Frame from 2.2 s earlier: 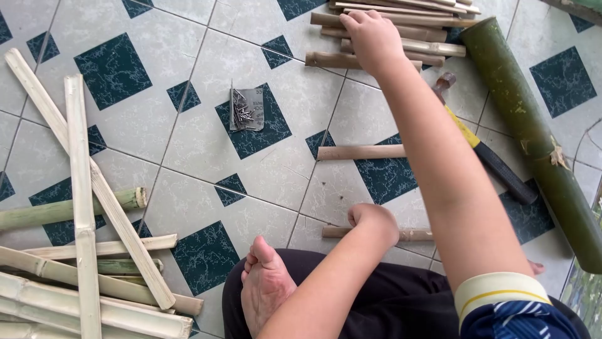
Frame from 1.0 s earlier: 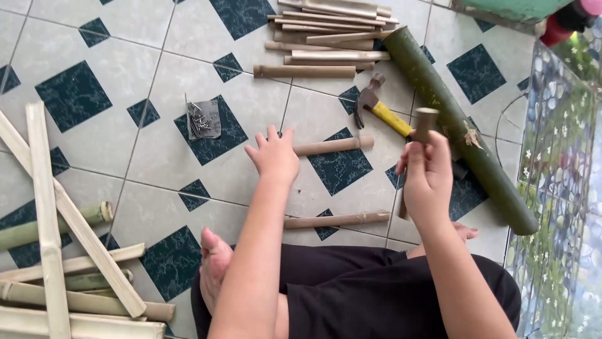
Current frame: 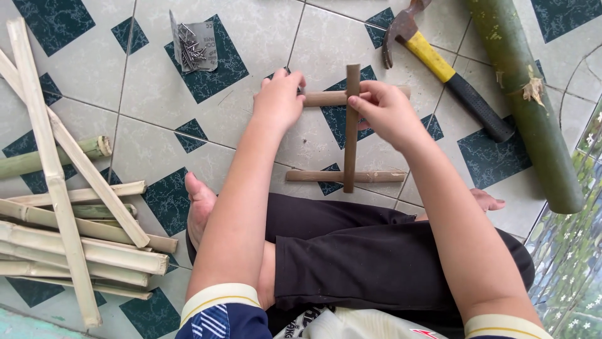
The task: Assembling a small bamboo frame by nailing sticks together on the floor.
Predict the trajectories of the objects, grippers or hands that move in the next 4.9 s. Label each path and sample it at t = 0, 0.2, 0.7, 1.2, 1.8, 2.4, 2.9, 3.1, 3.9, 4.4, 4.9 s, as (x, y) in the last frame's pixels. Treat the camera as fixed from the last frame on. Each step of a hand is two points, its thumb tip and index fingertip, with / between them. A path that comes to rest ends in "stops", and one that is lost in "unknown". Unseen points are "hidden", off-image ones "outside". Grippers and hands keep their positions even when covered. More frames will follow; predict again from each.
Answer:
flat brown bamboo slat: (351, 129) (377, 127) (391, 132) (392, 133) (396, 125) stops
thick brown bamboo stick: (340, 97) (348, 99) (343, 92) (344, 88) (346, 81) stops
left hand: (301, 99)/(302, 89) (313, 112)/(322, 94) (310, 101)/(322, 89) (310, 95)/(324, 83) (308, 91)/(321, 81) (307, 91)/(321, 80) (355, 183)/(367, 163) (347, 182)/(367, 175) (350, 181)/(375, 176) (372, 192)/(376, 173) (216, 49)/(217, 66)
right hand: (349, 99)/(347, 92) (374, 97)/(371, 92) (394, 100)/(395, 100) (389, 105)/(401, 115) (404, 102)/(401, 108) (400, 101)/(401, 109) (404, 104)/(406, 108) (403, 104)/(405, 109) (401, 106)/(411, 107) (400, 104)/(406, 113) (399, 86)/(426, 98)

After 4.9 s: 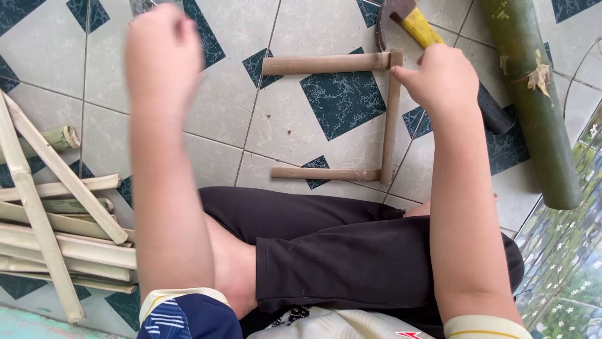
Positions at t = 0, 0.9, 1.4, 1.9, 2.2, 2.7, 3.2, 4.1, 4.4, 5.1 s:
flat brown bamboo slat: (391, 118) (392, 117) (393, 116) (400, 112) (400, 112) (400, 112) (396, 115) (288, 91) (288, 87) (277, 82)
small steel nail: hidden hidden hidden (346, 31) (365, 47) hidden hidden hidden hidden hidden
left hand: (182, 24)/(184, 45) (163, 26)/(170, 27) (155, 1)/outside (351, 45)/(349, 27) (370, 64)/(353, 36) (373, 55)/(363, 44) (400, 108)/(375, 103) (321, 84)/(324, 61) (328, 82)/(340, 59) (321, 74)/(333, 47)
right hand: (395, 69)/(424, 84) (400, 55)/(419, 55) (396, 53)/(412, 50) (358, 52)/(367, 32) (369, 52)/(366, 41) (362, 62)/(372, 59) (411, 39)/(408, 19) (406, 56)/(405, 56) (379, 69)/(378, 68) (377, 64)/(375, 63)

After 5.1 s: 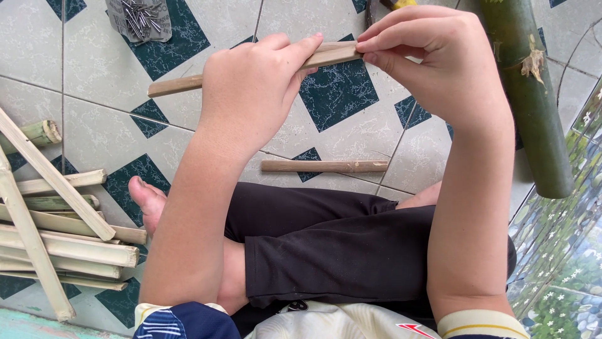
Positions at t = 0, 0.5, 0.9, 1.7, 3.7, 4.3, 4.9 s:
flat brown bamboo slat: (257, 72) (254, 69) (255, 68) (256, 70) (379, 108) stops
small steel nail: hidden (364, 55) (366, 55) (367, 58) hidden (402, 39) (407, 65)
left hand: (305, 63)/(317, 34) (304, 59)/(317, 30) (301, 56)/(315, 27) (304, 60)/(318, 31) (381, 93)/(381, 95) (384, 92)/(379, 97) (405, 70)/(408, 64)

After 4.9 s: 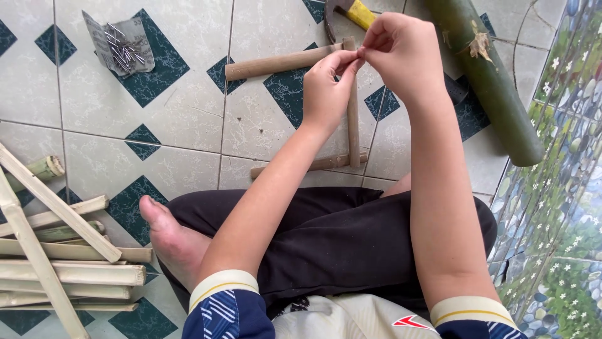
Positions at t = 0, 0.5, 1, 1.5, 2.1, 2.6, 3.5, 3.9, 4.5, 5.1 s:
claw hammer with yellow and black handle: (397, 40) (397, 40) (397, 40) (397, 40) (397, 40) (397, 40) (398, 41) (398, 45) (454, 64) (430, 95)
small steel nail: (358, 57) (367, 51) (358, 44) (357, 49) (357, 49) (356, 47) (354, 46) (354, 45) (352, 45) hidden
left hand: (358, 61)/(360, 56) (364, 57)/(366, 59) (355, 47)/(357, 46) (354, 49)/(356, 48) (354, 49)/(355, 50) (353, 47)/(352, 49) stops
right hand: (364, 52)/(365, 50) (370, 57)/(380, 52) (380, 54)/(395, 22) (380, 56)/(395, 24) (381, 56)/(396, 23) (382, 56)/(396, 23) (388, 52)/(397, 26) (388, 51)/(401, 39) (448, 61)/(442, 73) (416, 101)/(431, 101)

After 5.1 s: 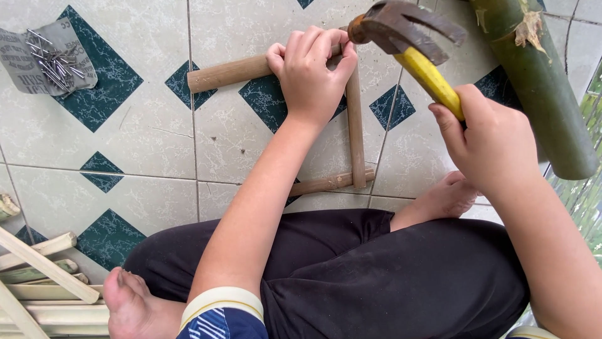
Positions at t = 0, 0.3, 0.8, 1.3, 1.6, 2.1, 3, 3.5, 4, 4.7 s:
left hand: (345, 44)/(345, 49) (346, 47)/(343, 49) (347, 46)/(345, 48) (344, 48)/(341, 51) (344, 45)/(343, 52) (344, 46)/(343, 50) (343, 47)/(343, 51) (345, 42)/(345, 48) (361, 48)/(345, 13) (360, 53)/(346, 22)
right hand: (438, 111)/(457, 110) (432, 114)/(454, 113) (431, 112)/(452, 111) (432, 115)/(455, 113) (434, 113)/(455, 110) (431, 114)/(452, 111) (433, 113)/(453, 108) (437, 109)/(457, 105) (445, 106)/(463, 104) (426, 116)/(446, 111)

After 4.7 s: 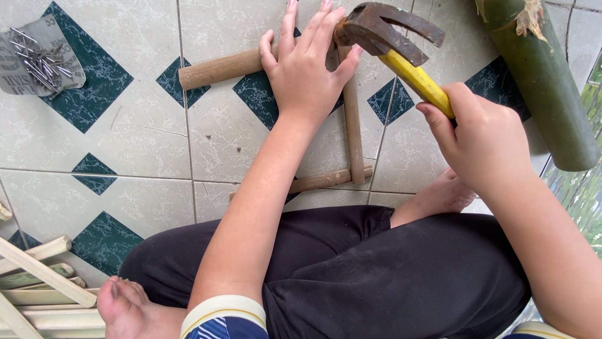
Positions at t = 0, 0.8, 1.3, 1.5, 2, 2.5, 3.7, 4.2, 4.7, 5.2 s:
claw hammer with yellow and black handle: (446, 104) (450, 104) (447, 103) (448, 106) (448, 111) (449, 105) (447, 105) (475, 90) (471, 89) (467, 89)
left hand: (357, 45)/(342, 14) (366, 51)/(344, 19) (361, 48)/(342, 23) (362, 48)/(343, 24) (355, 53)/(343, 22) (360, 48)/(344, 20) (350, 47)/(342, 18) (362, 45)/(345, 24) (342, 30)/(344, 40) (346, 30)/(348, 37)
right hand: (425, 110)/(446, 104) (429, 109)/(451, 104) (427, 109)/(448, 105) (428, 110)/(450, 107) (426, 111)/(451, 108) (429, 108)/(453, 106) (424, 104)/(456, 105) (455, 87)/(475, 88) (449, 87)/(471, 88) (446, 88)/(469, 88)

